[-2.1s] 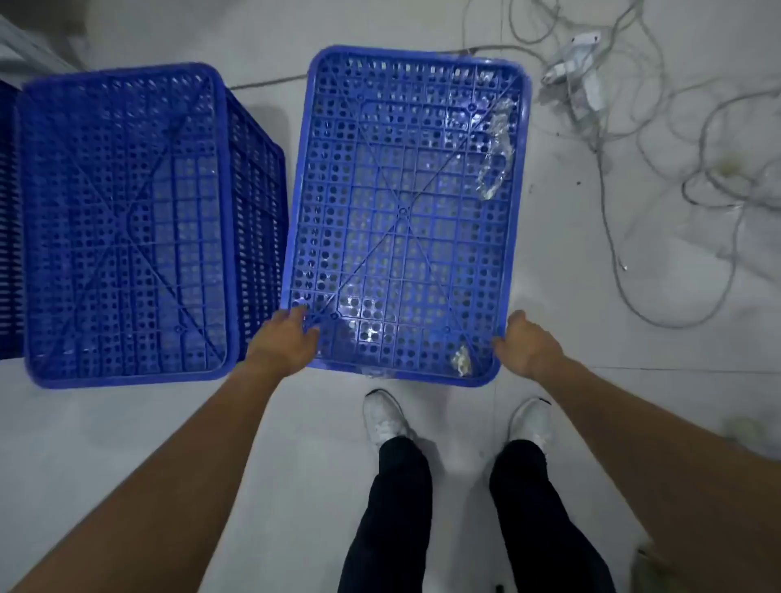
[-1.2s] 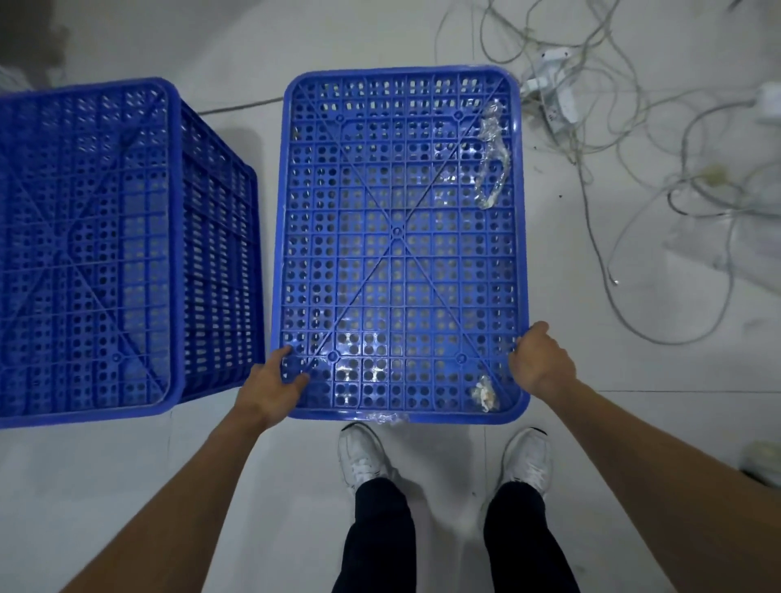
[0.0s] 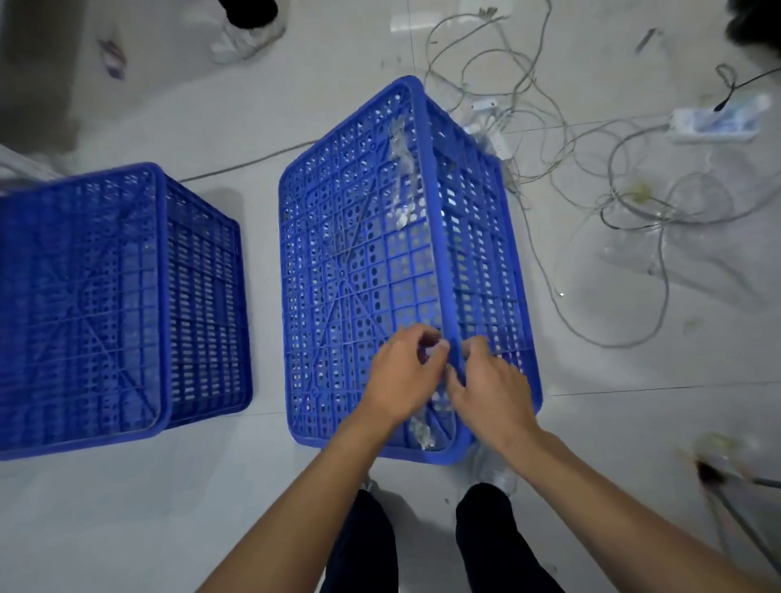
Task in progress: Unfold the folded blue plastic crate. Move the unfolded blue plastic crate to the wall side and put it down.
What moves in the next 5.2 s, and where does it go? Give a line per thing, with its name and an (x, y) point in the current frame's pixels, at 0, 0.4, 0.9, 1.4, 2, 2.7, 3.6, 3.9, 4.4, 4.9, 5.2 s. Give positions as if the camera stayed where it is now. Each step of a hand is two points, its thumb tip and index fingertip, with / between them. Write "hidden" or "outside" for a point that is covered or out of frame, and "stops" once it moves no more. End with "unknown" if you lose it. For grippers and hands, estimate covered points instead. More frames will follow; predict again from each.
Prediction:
blue plastic crate: (403, 269) (344, 275) (284, 288) (296, 286) (386, 276) (409, 271) (333, 286) (326, 294) stops
left hand: (445, 340)/(440, 341) (331, 339)/(319, 354) (208, 360)/(190, 380) (228, 367)/(219, 374) (310, 359)/(304, 363) (350, 319)/(346, 304) (253, 359)/(239, 356) (240, 368)/(229, 371) (236, 363)/(223, 368) (231, 335)/(218, 323) (228, 335)/(221, 323)
right hand: (443, 361)/(463, 351) (330, 363)/(347, 347) (375, 333)/(406, 338) (364, 330)/(376, 356) (464, 333)/(476, 376) (453, 346)/(469, 369) (265, 395)/(291, 388) (324, 381)/(350, 361) (384, 316)/(403, 309) (421, 282)/(436, 269) (417, 279)/(426, 274)

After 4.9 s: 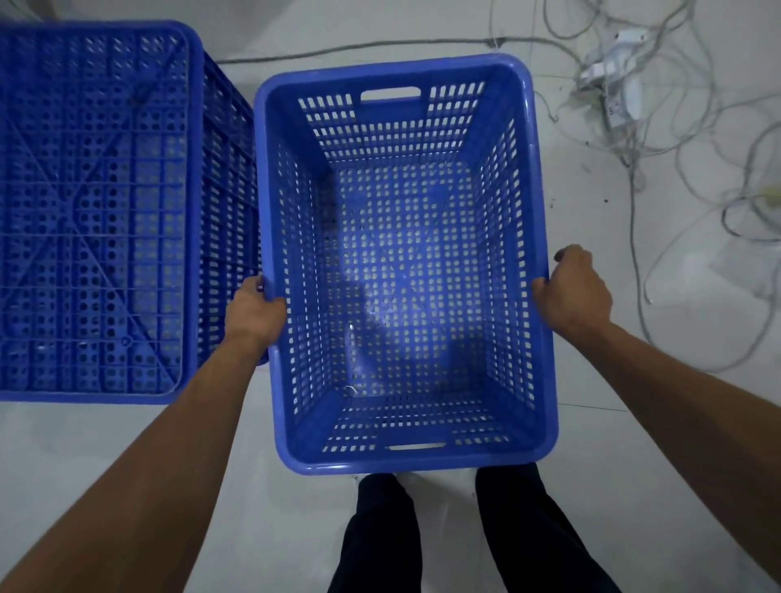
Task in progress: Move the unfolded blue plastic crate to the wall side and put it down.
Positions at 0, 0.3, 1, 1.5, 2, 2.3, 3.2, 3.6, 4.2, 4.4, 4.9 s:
blue plastic crate: (406, 269) (407, 270) (457, 317) outside outside hidden outside outside outside outside outside
left hand: (278, 296)/(259, 275) (274, 295)/(263, 276) (207, 332)/(180, 339) unknown
right hand: (542, 276)/(562, 262) (534, 270)/(542, 263) (694, 255)/(701, 267) unknown

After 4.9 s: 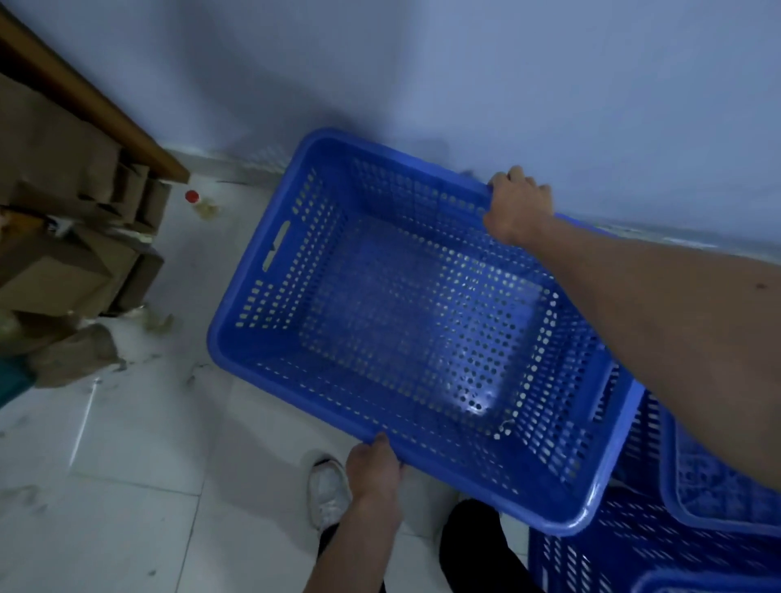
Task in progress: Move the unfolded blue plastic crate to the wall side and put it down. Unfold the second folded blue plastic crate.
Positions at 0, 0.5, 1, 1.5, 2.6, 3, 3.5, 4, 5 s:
blue plastic crate: (425, 328) (416, 294) (424, 294) (426, 286) (435, 275) (648, 444) stops
left hand: (383, 436)/(389, 435) (407, 405)/(411, 399) (415, 397)/(389, 433) (384, 399)/(368, 376) (389, 387)/(377, 370) (457, 457)/(429, 415) unknown
right hand: (491, 209)/(500, 183) (470, 187)/(474, 163) (474, 302)/(472, 250) (475, 431)/(470, 405) (512, 415)/(510, 393) (652, 535)/(620, 477) outside unknown

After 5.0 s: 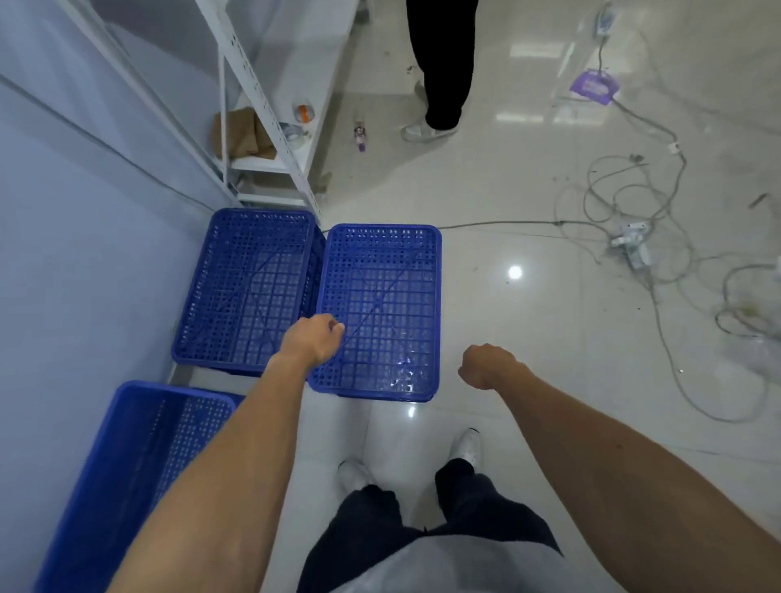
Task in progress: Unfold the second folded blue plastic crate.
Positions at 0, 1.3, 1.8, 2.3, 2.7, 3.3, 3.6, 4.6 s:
blue plastic crate: (378, 311) (383, 314) (403, 315) (453, 314) (458, 313) (453, 304) (443, 302) (392, 297)
left hand: (340, 323)/(334, 331) (326, 324)/(315, 312) (339, 321)/(334, 316) (390, 315)/(385, 308) (401, 317)/(394, 308) (408, 317)/(404, 310) (420, 303)/(428, 305) (338, 305)/(335, 308)
right hand: (463, 367)/(470, 363) (434, 326)/(440, 329) (457, 330)/(463, 329) (510, 333)/(519, 332) (520, 333)/(528, 333) (502, 311)/(514, 307) (466, 304)/(476, 299) (420, 314)/(445, 309)

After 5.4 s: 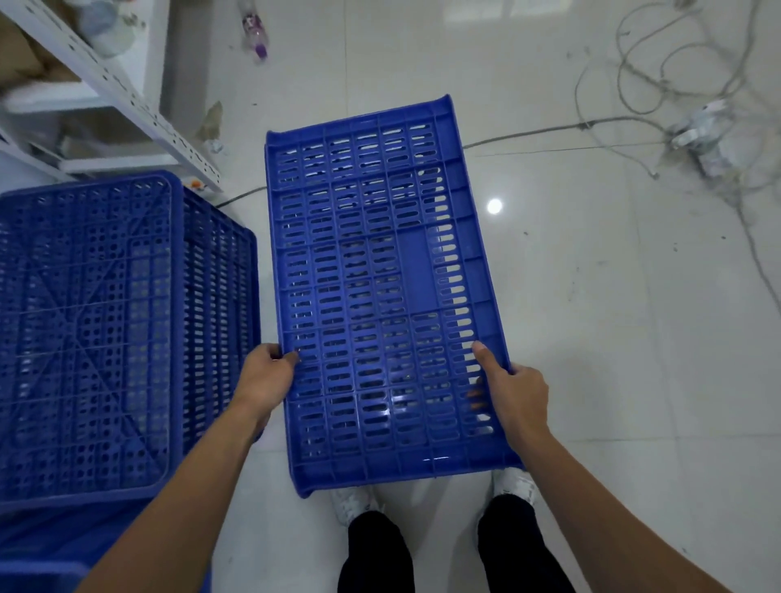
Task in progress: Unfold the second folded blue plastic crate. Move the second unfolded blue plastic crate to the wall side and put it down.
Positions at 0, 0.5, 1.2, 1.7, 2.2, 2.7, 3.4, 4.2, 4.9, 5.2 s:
blue plastic crate: (384, 300) (488, 289) (444, 303) (381, 310) (362, 320) (359, 317) (377, 326) outside hidden hidden
left hand: (292, 347)/(292, 353) (395, 334)/(398, 353) (421, 342)/(421, 341) (300, 378)/(280, 380) (272, 390)/(261, 398) (270, 383)/(265, 393) (261, 362)/(246, 358) outside unknown
right hand: (476, 342)/(475, 379) (602, 345)/(593, 382) (482, 389)/(491, 410) (343, 412)/(354, 397) (458, 356)/(473, 344) (463, 287)/(483, 280) (483, 287)/(492, 281) outside unknown

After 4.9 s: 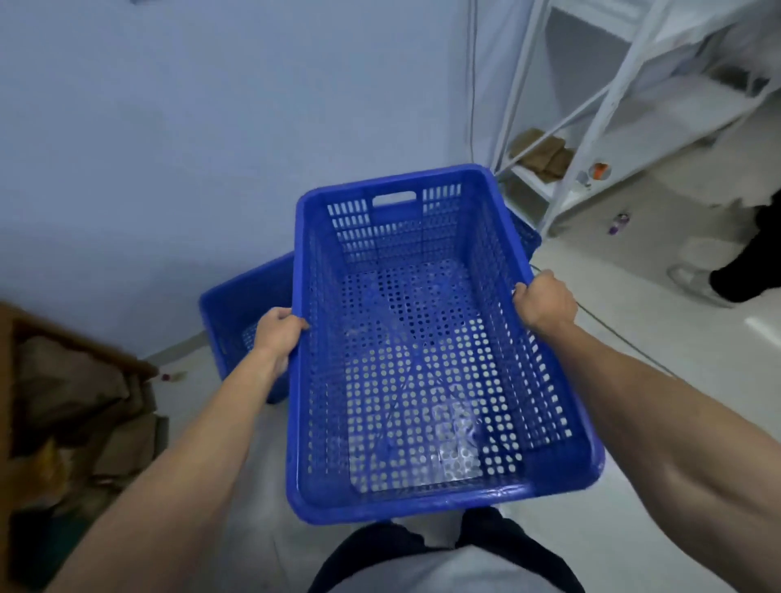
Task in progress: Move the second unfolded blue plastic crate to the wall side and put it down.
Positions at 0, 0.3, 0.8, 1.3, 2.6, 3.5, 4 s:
blue plastic crate: (427, 348) (350, 346) (278, 305) (259, 286) (253, 261) (255, 254) (261, 257)
left hand: (305, 325)/(303, 315) (221, 354)/(221, 349) (185, 354)/(186, 352) (246, 344)/(247, 342) (275, 304)/(281, 308) (255, 305)/(241, 317) (237, 329)/(243, 326)
right hand: (524, 285)/(539, 290) (420, 255)/(436, 255) (309, 219)/(315, 224) (260, 213)/(264, 214) (256, 223)/(245, 207) (322, 291)/(311, 288) (333, 274)/(318, 275)

